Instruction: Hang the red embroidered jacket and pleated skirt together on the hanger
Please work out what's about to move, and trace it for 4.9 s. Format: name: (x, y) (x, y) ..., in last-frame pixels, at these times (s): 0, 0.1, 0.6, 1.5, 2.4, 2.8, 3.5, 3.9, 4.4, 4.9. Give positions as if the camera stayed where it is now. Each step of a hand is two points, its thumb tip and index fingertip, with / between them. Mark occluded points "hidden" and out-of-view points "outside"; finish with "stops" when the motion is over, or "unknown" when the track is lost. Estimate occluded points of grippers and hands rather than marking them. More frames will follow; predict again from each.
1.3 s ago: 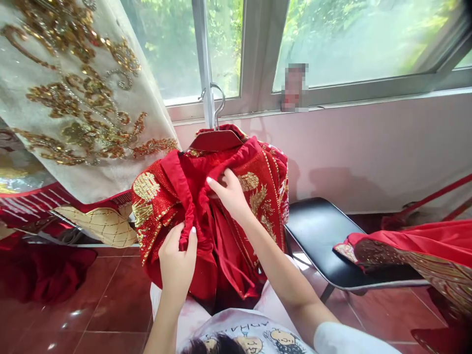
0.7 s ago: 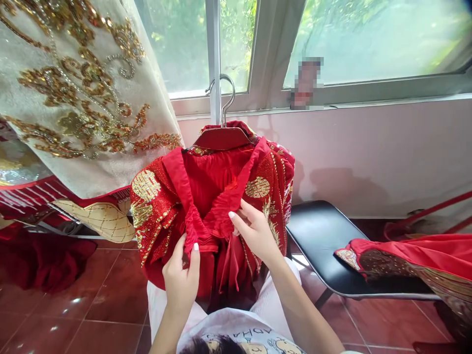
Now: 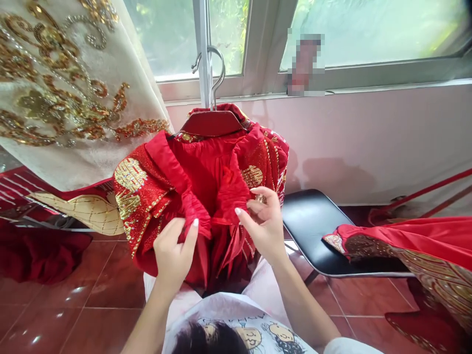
red pleated skirt with gold embroidery: (203, 206) (203, 208) (202, 210) (197, 206) (193, 201) (193, 200) (192, 199) (192, 198) (195, 203) (198, 203)
left hand: (194, 223)/(191, 238) (202, 209)/(201, 220) (217, 236)/(192, 218) (236, 264)/(233, 252) (228, 249)/(223, 254) (227, 251)/(223, 260) (225, 251)/(215, 262) (219, 263)/(217, 271) (211, 249)/(201, 240) (213, 248)/(207, 254)
right hand: (235, 210)/(243, 195) (227, 209)/(229, 200) (205, 200)/(204, 167) (206, 180)/(207, 160) (231, 249)/(232, 256) (236, 245)/(230, 247) (229, 249)/(231, 260) (225, 252)/(224, 258) (221, 240)/(220, 249) (222, 229)/(228, 236)

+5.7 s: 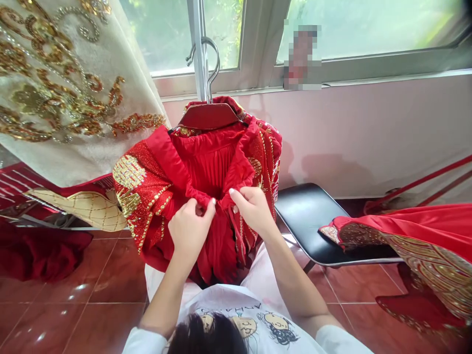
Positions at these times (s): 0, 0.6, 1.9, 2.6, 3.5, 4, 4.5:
left hand: (206, 205)/(199, 218) (209, 202)/(212, 179) (211, 192)/(213, 185) (218, 239)/(212, 239) (237, 244)/(237, 260) (220, 233)/(226, 232) (212, 231)/(215, 231)
right hand: (228, 191)/(239, 209) (203, 171)/(212, 194) (215, 219)/(219, 227) (219, 232)/(221, 241) (219, 229)/(225, 241) (225, 229)/(228, 240) (221, 236)/(224, 250)

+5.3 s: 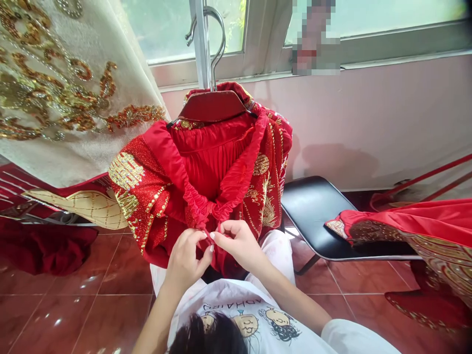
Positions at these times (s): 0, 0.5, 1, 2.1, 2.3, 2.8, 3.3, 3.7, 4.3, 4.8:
red pleated skirt with gold embroidery: (201, 193) (205, 198) (205, 199) (209, 206) (209, 207) (205, 203) stops
left hand: (207, 244)/(208, 238) (157, 248)/(139, 268) (75, 239)/(86, 262) (148, 207)/(145, 201) (210, 194)/(205, 188) (209, 192)/(207, 191) (175, 144)/(161, 154) (166, 175)/(165, 184) (206, 160)/(195, 165) (204, 165)/(199, 170)
right hand: (210, 235)/(223, 244) (232, 225)/(248, 240) (273, 178)/(272, 184) (242, 207)/(230, 210) (246, 199)/(230, 193) (225, 185)/(222, 192) (259, 166)/(266, 174) (238, 169)/(233, 174) (212, 157)/(199, 156) (211, 159)/(198, 156)

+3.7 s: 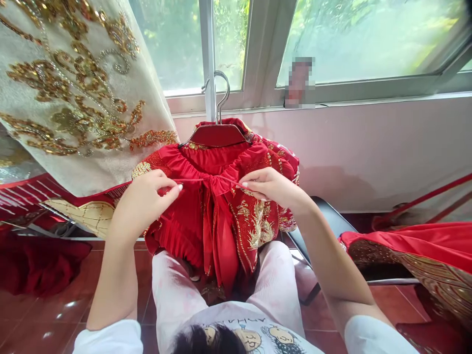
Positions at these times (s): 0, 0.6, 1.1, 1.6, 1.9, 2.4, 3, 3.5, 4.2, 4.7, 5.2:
left hand: (180, 188)/(178, 196) (216, 177)/(206, 180) (213, 181)/(209, 185) (210, 186)/(210, 189) (198, 185)/(196, 190) (200, 186)/(198, 191) (190, 183)/(194, 181) (198, 197)/(197, 196) (216, 210)/(214, 201) (214, 213)/(211, 208) (209, 215)/(207, 206)
right hand: (242, 186)/(237, 190) (220, 174)/(209, 173) (219, 176)/(207, 173) (224, 179)/(222, 185) (237, 180)/(236, 182) (237, 184)/(239, 168) (241, 180)/(239, 176) (235, 190)/(235, 167) (235, 199)/(234, 182) (208, 211)/(212, 222) (216, 211)/(214, 214)

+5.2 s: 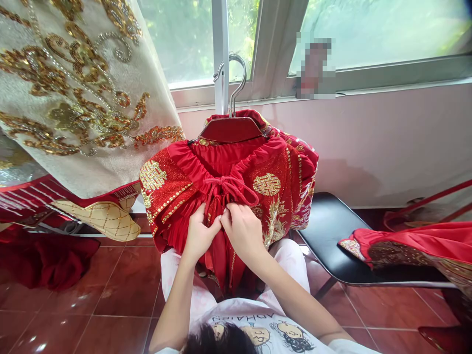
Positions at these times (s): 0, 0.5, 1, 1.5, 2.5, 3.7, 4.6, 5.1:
red pleated skirt with gold embroidery: (223, 210) (221, 210) (222, 210) (223, 211) (224, 212) (233, 212) (235, 209) (231, 208)
left hand: (220, 215)/(217, 206) (221, 215)/(219, 206) (222, 215)/(219, 204) (221, 213)/(221, 210) (223, 208)/(216, 214) (164, 134)/(166, 140) (174, 161)/(171, 159) (173, 162)/(171, 159)
right hand: (227, 212)/(224, 214) (222, 208)/(226, 220) (225, 212)/(225, 214) (225, 210)/(227, 221) (219, 198)/(219, 209) (314, 143)/(309, 154) (321, 138)/(328, 155) (317, 147)/(312, 160)

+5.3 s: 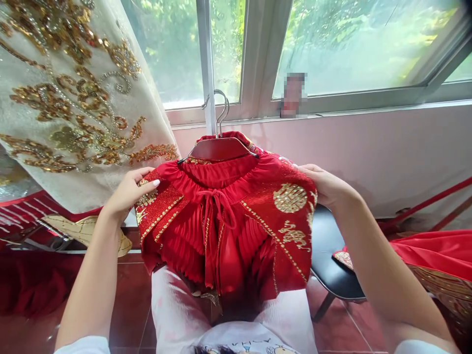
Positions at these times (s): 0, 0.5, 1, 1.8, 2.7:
red pleated skirt with gold embroidery: (223, 222) (219, 221) (226, 218) (219, 225) (264, 188)
red cloth with gold wave-pattern embroidery: (434, 262) (434, 262) (434, 262) (434, 262) outside
left hand: (164, 181)/(163, 176) (173, 179)/(182, 162) (156, 151)/(159, 160) (158, 185)/(147, 182) (401, 269)/(412, 282)
right hand: (285, 167)/(286, 177) (281, 161)/(275, 150) (264, 154)/(257, 153) (292, 171)/(284, 170) outside

